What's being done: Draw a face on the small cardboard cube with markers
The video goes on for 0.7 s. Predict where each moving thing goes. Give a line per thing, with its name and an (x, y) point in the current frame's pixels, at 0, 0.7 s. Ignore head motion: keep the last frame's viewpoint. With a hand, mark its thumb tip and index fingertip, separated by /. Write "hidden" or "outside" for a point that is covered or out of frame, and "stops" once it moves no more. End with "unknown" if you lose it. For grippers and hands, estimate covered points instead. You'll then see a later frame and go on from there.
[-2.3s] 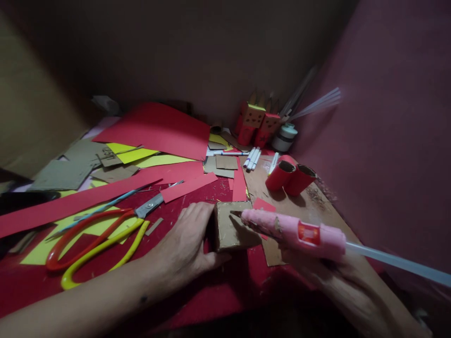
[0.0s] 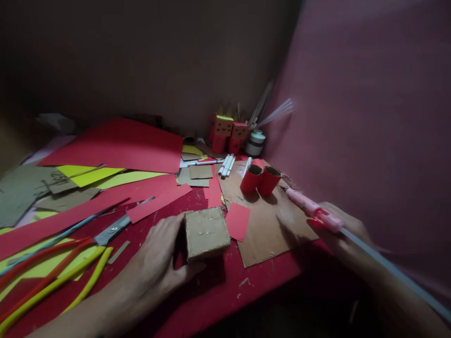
pink hot glue gun: (315, 211) (292, 200)
left hand: (199, 254)/(195, 221) (167, 259)/(183, 211)
right hand: (310, 215)/(299, 209) (293, 209)/(288, 201)

